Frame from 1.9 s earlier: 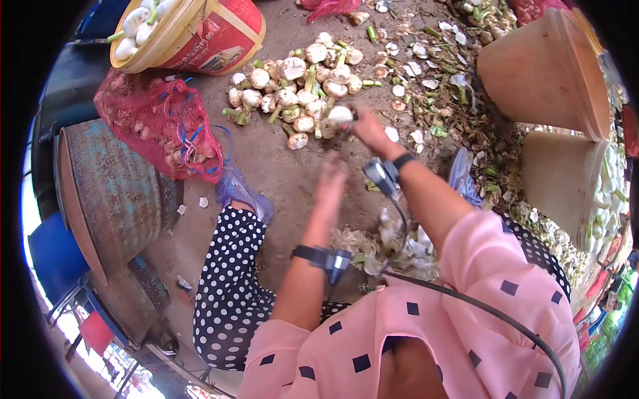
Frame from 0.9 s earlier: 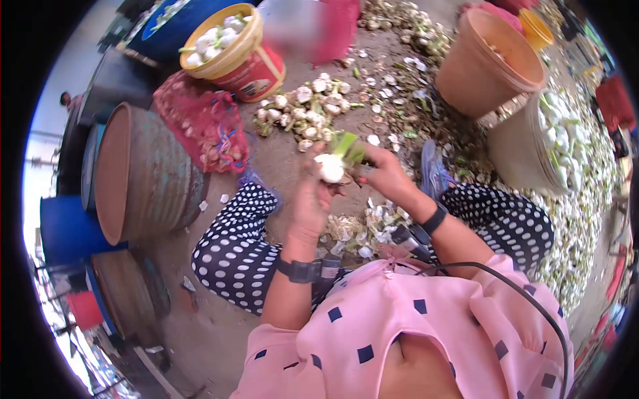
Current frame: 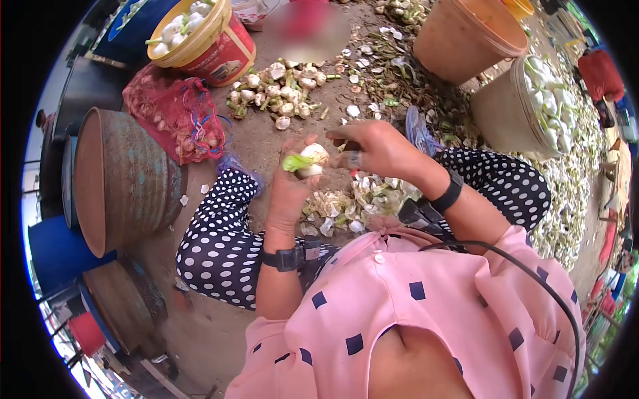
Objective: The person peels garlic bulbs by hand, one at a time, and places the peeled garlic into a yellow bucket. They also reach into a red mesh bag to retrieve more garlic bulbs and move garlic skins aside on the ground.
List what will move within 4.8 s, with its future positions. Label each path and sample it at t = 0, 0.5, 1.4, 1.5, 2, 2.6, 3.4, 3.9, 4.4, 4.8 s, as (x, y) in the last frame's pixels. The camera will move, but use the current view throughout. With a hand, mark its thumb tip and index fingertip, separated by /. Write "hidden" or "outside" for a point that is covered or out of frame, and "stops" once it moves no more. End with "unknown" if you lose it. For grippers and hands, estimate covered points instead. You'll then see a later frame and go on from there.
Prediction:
garlic bulb with green stem: (313, 159) (320, 153) (326, 149) (323, 158) outside hidden hidden hidden hidden hidden
garlic bulb with green stem: hidden hidden hidden hidden hidden (299, 79) (319, 125) (315, 139) (302, 140) (321, 127)
small knife with red tip: (352, 162) (345, 156) hidden hidden hidden hidden (341, 109) (349, 130) (341, 146) (344, 148)
left hand: (327, 177)/(301, 137) (322, 164)/(309, 140) (310, 150)/(311, 142) (310, 154)/(312, 146) (306, 52)/(297, 47) (303, 77)/(286, 69) (333, 137)/(309, 103) (323, 154)/(307, 117) (288, 133)/(300, 120) (317, 128)/(310, 127)
right hand: (341, 163)/(333, 137) (349, 158)/(343, 140) (337, 162)/(313, 136) (336, 145)/(320, 137) (410, 5)/(400, 0) (322, 61)/(317, 68) (329, 106)/(321, 103) (332, 125)/(324, 119) (333, 142)/(325, 138) (336, 145)/(328, 141)

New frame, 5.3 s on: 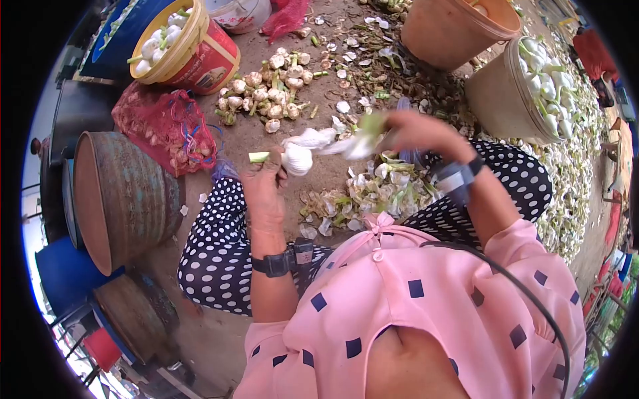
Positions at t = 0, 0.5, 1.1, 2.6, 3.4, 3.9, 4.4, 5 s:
garlic bulb with green stem: (297, 160) (304, 137) (150, 19) hidden hidden hidden hidden hidden
garlic bulb with green stem: hidden hidden hidden (289, 127) (277, 135) (214, 104) hidden hidden
left hand: (274, 150)/(282, 152) (287, 139)/(289, 130) (140, 73)/(150, 60) (265, 120)/(290, 110) (264, 148)/(256, 139) (201, 119)/(199, 99) (252, 90)/(256, 92) (307, 112)/(286, 94)
right hand: (381, 153)/(373, 133) (329, 110)/(321, 108) (295, 116)/(293, 107) (309, 109)/(303, 106) (310, 105)/(298, 106) (324, 95)/(308, 95) (326, 139)/(327, 130) (307, 93)/(304, 93)

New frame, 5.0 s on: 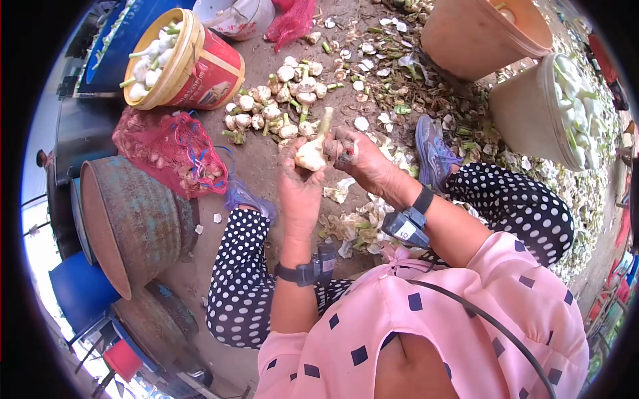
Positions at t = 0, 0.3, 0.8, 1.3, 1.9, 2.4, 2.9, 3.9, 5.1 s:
garlic bulb with green stem: (312, 155) (323, 172) (316, 192) (338, 183) (318, 198) (333, 180) (301, 185) (399, 56) hidden
garlic bulb with green stem: hidden hidden hidden (312, 139) (312, 139) (312, 139) (312, 139) (311, 127) (335, 225)
small knife with red tip: (347, 152) (364, 174) (372, 184) (378, 194) (368, 203) (360, 211) (385, 193) hidden hidden
left hand: (328, 165)/(301, 140) (353, 195)/(316, 168) (298, 201)/(331, 193) (324, 205)/(316, 194) (309, 222)/(308, 216) (325, 214)/(335, 203) (286, 201)/(286, 191) (315, 134)/(309, 119) (310, 205)/(351, 200)
right hand: (326, 142)/(322, 137) (340, 161)/(328, 149) (358, 201)/(350, 189) (366, 192)/(357, 182) (405, 190)/(387, 171) (373, 203)/(372, 195) (381, 199)/(375, 185) (405, 54)/(396, 55) (360, 207)/(347, 196)

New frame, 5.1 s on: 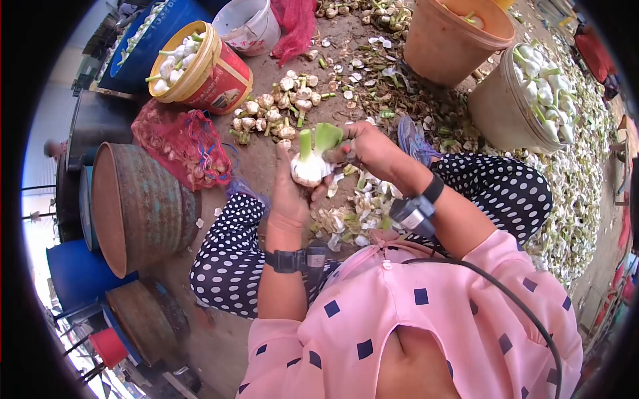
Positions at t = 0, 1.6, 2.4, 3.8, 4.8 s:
garlic bulb with green stem: (309, 169) (315, 140) hidden hidden hidden
garlic bulb with green stem: (284, 144) (284, 144) (282, 143) (297, 172) (261, 149)
left hand: (289, 145)/(321, 149) (302, 141)/(301, 144) (287, 144)/(274, 144) (285, 146)/(310, 147) (258, 161)/(260, 146)
right hand: (327, 151)/(318, 144) (335, 151)/(336, 142) (423, 15)/(403, 6) (320, 162)/(313, 158) (379, 159)/(371, 150)

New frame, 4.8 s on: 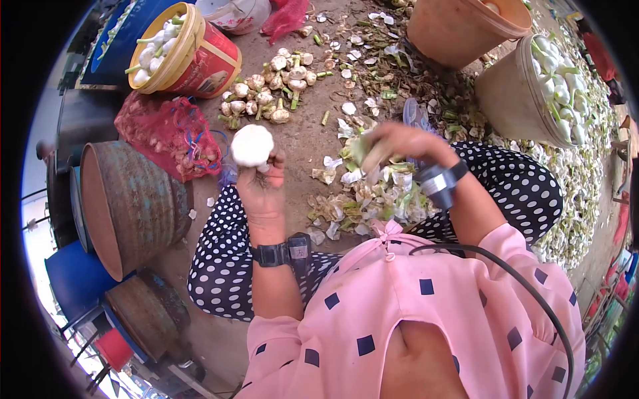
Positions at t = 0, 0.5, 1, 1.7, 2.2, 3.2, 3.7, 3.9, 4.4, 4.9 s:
garlic bulb with green stem: (252, 146) outside hidden hidden hidden hidden hidden hidden hidden hidden
garlic bulb with green stem: (298, 85) (298, 85) (287, 82) (292, 142) (296, 175) (298, 177) (306, 184) (299, 166) (287, 180) (312, 176)
small knife with red tip: hidden hidden hidden (319, 130) (336, 161) (336, 169) (328, 193) (325, 188) (335, 169) (345, 151)
left hand: (249, 159)/(250, 141) (292, 144)/(288, 137) (277, 131)/(282, 128) (308, 147)/(273, 127) (267, 160)/(302, 151) (307, 193)/(288, 164) (312, 197)/(301, 167) (299, 183)/(287, 161) (271, 188)/(270, 172) (300, 180)/(293, 168)
right hand: (387, 154)/(377, 142) outside (287, 85)/(280, 79) (296, 128)/(293, 125) (321, 160)/(307, 155) (330, 171)/(315, 149) (332, 183)/(327, 172) (331, 184)/(324, 172) (359, 151)/(361, 140) (345, 149)/(342, 133)

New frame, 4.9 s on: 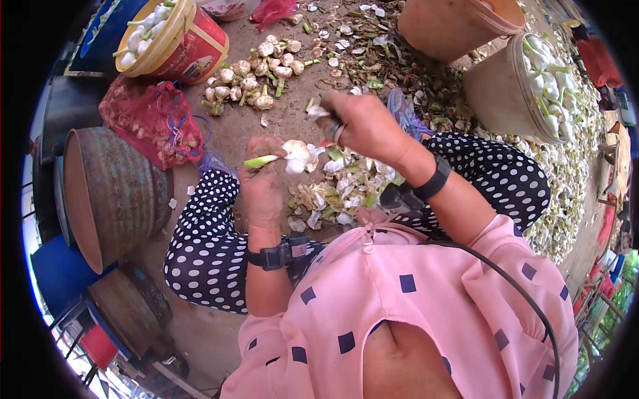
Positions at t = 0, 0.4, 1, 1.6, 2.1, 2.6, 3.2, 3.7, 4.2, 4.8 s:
garlic bulb with green stem: (296, 157) (294, 147) (304, 142) hidden hidden hidden hidden hidden hidden hidden
garlic bulb with green stem: (298, 67) (298, 67) (298, 67) (298, 67) (280, 152) (285, 144) (290, 141) (279, 165) (301, 136) (262, 144)
small knife with red tip: (330, 130) (336, 139) (344, 151) (305, 145) (282, 142) (316, 128) (321, 138) (323, 148) (325, 158) hidden
left hand: (283, 158)/(276, 146) (293, 157)/(279, 143) (280, 154)/(268, 132) (273, 137)/(271, 131) (262, 137)/(269, 132) (295, 154)/(269, 124) (284, 151)/(269, 125) (246, 147)/(282, 140) (287, 145)/(285, 137) (240, 152)/(250, 139)
right hand: (331, 128)/(329, 111) (327, 158)/(319, 149) (335, 157)/(311, 126) (305, 56)/(303, 53) (279, 139)/(262, 123) (289, 113)/(285, 108) (301, 139)/(294, 130) (307, 153)/(296, 143) (320, 160)/(312, 151) (364, 176)/(350, 153)

